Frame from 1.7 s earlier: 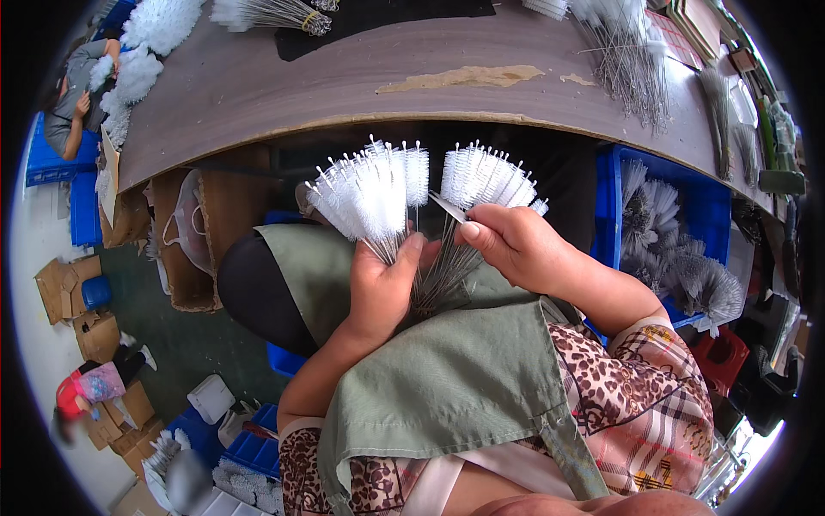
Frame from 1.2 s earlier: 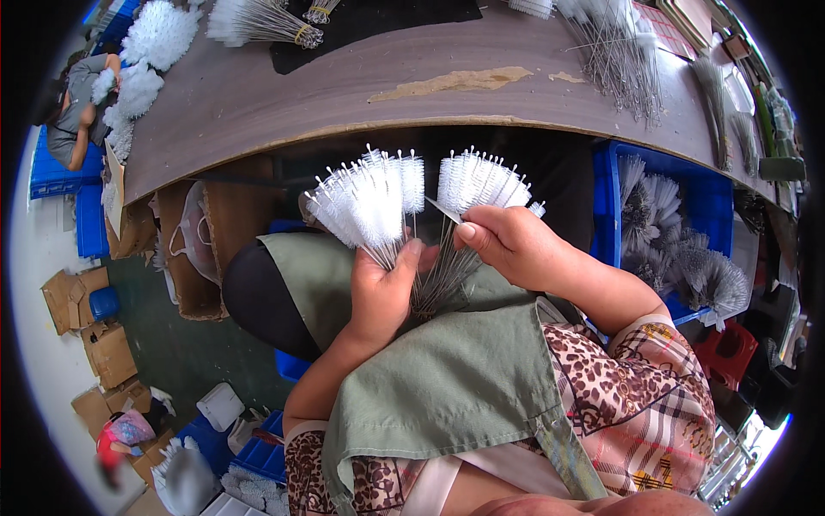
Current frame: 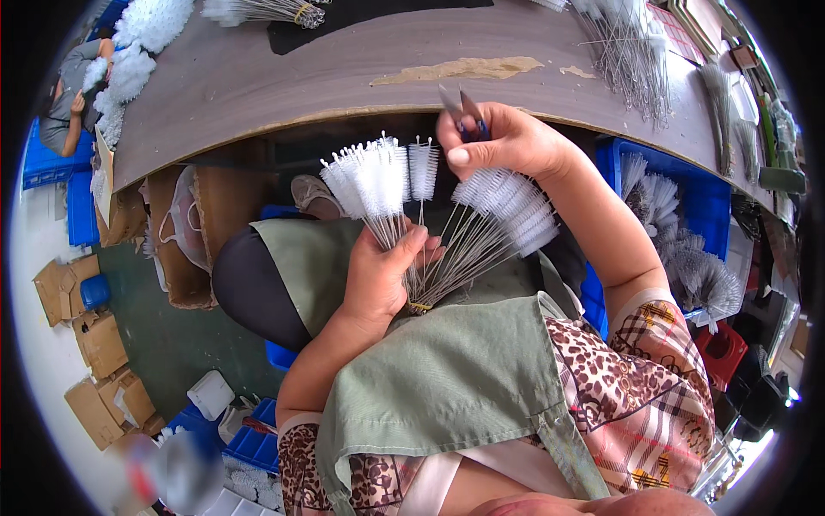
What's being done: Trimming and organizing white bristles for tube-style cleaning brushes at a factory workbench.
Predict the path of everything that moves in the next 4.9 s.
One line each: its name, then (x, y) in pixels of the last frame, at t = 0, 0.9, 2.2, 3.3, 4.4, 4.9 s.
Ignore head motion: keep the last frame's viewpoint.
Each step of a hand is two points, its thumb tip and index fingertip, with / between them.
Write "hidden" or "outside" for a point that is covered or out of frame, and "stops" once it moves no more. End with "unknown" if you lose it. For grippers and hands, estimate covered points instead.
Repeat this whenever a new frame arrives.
bundle of white tube brushes: (432, 222) (435, 226) (450, 224) (458, 207) (420, 227) (421, 226)
blue-handled thread snips: (465, 119) (448, 125) (452, 94) (474, 126) (464, 226) (454, 224)
left hand: (419, 231)/(409, 225) (409, 226)/(411, 214) (425, 232)/(424, 226) (442, 232)/(444, 221) (411, 242)/(410, 231) (406, 242)/(405, 230)
right hand: (454, 168)/(445, 157) (443, 167)/(445, 154) (433, 125)/(452, 134) (463, 150)/(451, 149) (474, 247)/(488, 247) (465, 239)/(477, 247)

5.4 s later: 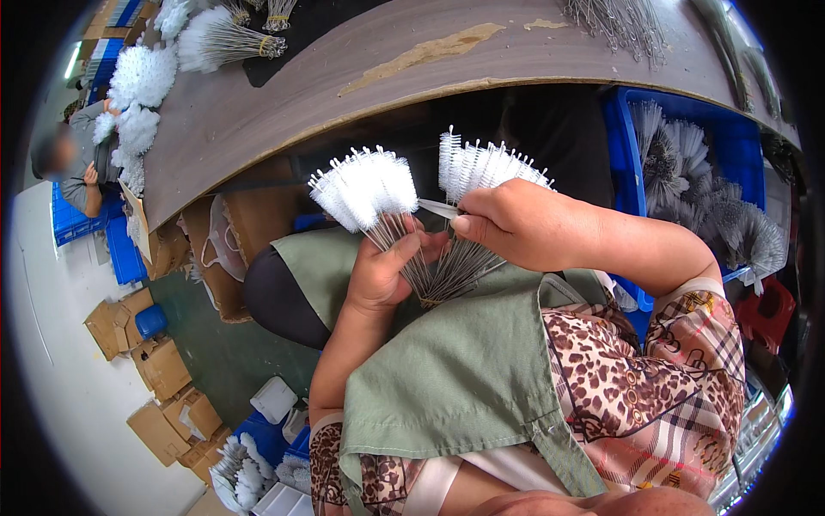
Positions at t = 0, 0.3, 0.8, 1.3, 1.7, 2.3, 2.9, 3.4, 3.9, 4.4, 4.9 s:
bundle of white tube brushes: (427, 219) (425, 221) (426, 221) (426, 221) (426, 219) (453, 215) (441, 212) (442, 212) (445, 211) (428, 217) (441, 200)
blue-handled thread snips: (447, 212) (447, 212) (449, 212) (450, 211) (450, 214) (462, 72) (435, 108) (438, 116) (436, 73) (470, 175) (486, 132)
left hand: (410, 236)/(411, 226) (411, 236)/(410, 226) (413, 236)/(410, 225) (414, 235)/(411, 227) (414, 235)/(411, 226) (430, 235)/(427, 224) (428, 222)/(424, 210) (425, 225)/(415, 217) (427, 225)/(425, 215) (427, 227)/(421, 222) (428, 218)/(424, 212)
right hand: (459, 226)/(480, 230) (459, 225)/(479, 226) (462, 225)/(481, 229) (463, 225)/(483, 231) (466, 228)/(484, 231) (449, 123)/(439, 93) (427, 158)/(428, 140) (430, 164)/(416, 149) (443, 101)/(436, 93) (445, 196)/(450, 185) (457, 177)/(460, 172)

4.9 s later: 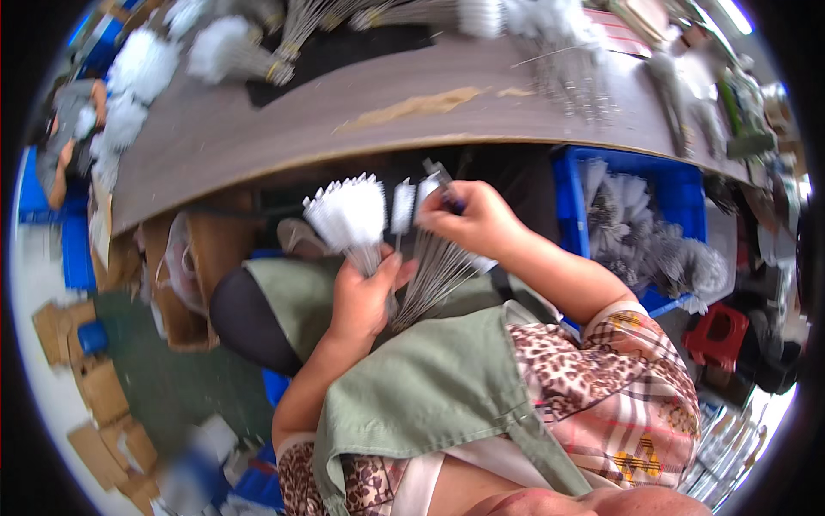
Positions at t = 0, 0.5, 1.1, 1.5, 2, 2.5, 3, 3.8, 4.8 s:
bundle of white tube brushes: (402, 245) (387, 262) (390, 258) (390, 246) (357, 222) (383, 228) (392, 225) (411, 227) (416, 218)
blue-handled thread snips: (445, 188) (390, 238) (422, 214) (424, 192) (406, 167) (422, 170) (463, 136) (429, 91) (405, 139)
left hand: (390, 261)/(387, 256) (385, 271)/(376, 268) (385, 267)/(376, 264) (387, 257)/(379, 255) (359, 232)/(352, 226) (372, 240)/(366, 232) (375, 238)/(370, 231) (399, 243)/(393, 237) (392, 232)/(391, 221)
right hand: (419, 225)/(421, 221) (405, 253)/(410, 236) (414, 236)/(413, 227) (412, 224)/(411, 216) (391, 187)/(390, 179) (423, 159)/(412, 201) (472, 124)/(439, 164) (444, 118)/(406, 111) (403, 171)/(397, 155)

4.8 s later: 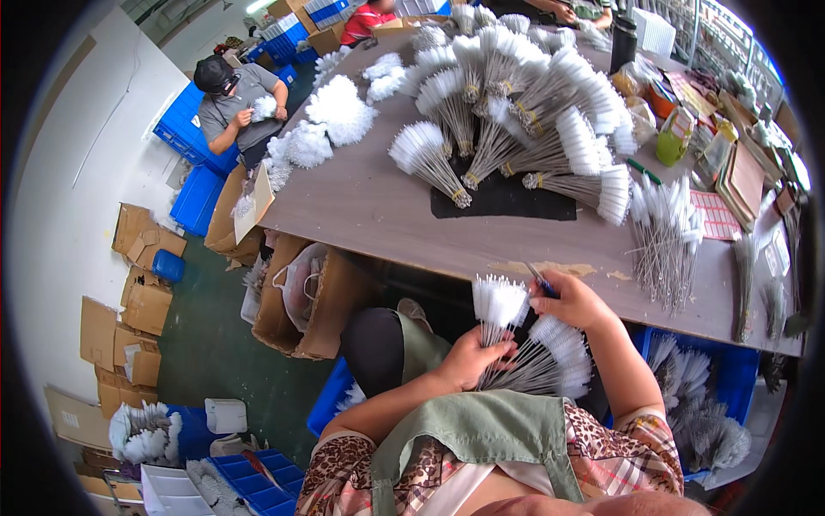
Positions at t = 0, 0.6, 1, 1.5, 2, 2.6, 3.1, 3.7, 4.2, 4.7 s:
bundle of white tube brushes: (526, 342) (514, 346) (515, 354) (513, 354) (517, 353) (514, 351) (519, 352) (511, 356) (580, 309) (607, 347)
blue-handled thread snips: (543, 283) (551, 294) (547, 302) (554, 305) (551, 293) (539, 286) (543, 287) (552, 304) (629, 285) (675, 290)
left hand: (505, 344)/(508, 336) (496, 350)/(496, 341) (497, 356)/(498, 347) (491, 351)/(491, 347) (495, 353)/(498, 350) (493, 352)/(495, 348) (496, 359)/(492, 354) (486, 356)/(487, 344) (566, 297)/(561, 304) (595, 340)/(589, 345)
right hand: (533, 305)/(532, 292) (535, 316)/(538, 310) (531, 323)/(532, 313) (537, 325)/(540, 319) (537, 300)/(545, 312) (526, 325)/(522, 303) (532, 320)/(523, 302) (539, 323)/(530, 304) (607, 294)/(609, 285) (670, 287)/(658, 291)

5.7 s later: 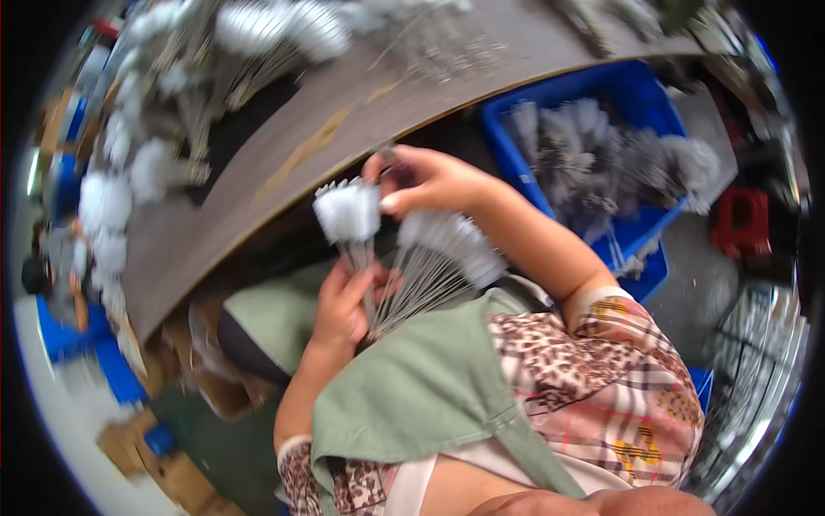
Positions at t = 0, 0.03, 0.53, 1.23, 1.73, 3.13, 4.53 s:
bundle of white tube brushes: (400, 255) (394, 258) (372, 275) (363, 278) stops
blue-handled thread snips: (394, 168) (387, 170) (372, 186) (360, 183) (354, 177) (316, 162) (314, 186)
left hand: (363, 269)/(367, 256) (362, 272)/(366, 260) (357, 289)/(351, 282) (338, 292)/(339, 286) (334, 293)/(341, 289) (346, 292)/(345, 287) (333, 292)/(337, 287)
right hand: (374, 216)/(360, 189) (374, 215)/(362, 190) (362, 217)/(359, 206) (354, 226)/(345, 213) (348, 226)/(342, 208) (300, 191)/(318, 195) (329, 225)/(310, 217)

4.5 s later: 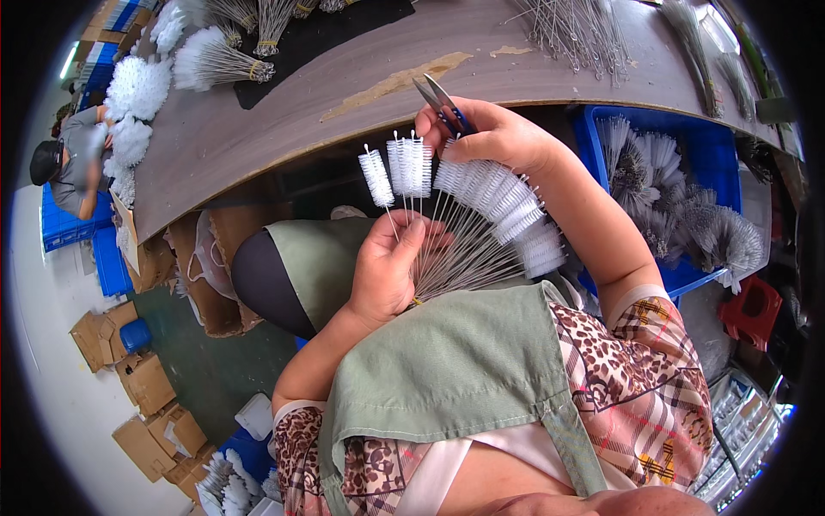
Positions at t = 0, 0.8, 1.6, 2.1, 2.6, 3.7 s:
bundle of white tube brushes: (458, 226) (459, 228) (467, 228) (471, 230) stops
blue-handled thread snips: (445, 110) (465, 124) (468, 123) (491, 123) (494, 127) (502, 118)
right hand: (447, 156)/(426, 139) (449, 156)/(451, 157) (446, 157)/(456, 156) (456, 158)/(456, 156) (463, 160)/(458, 158) (463, 139)/(469, 142)

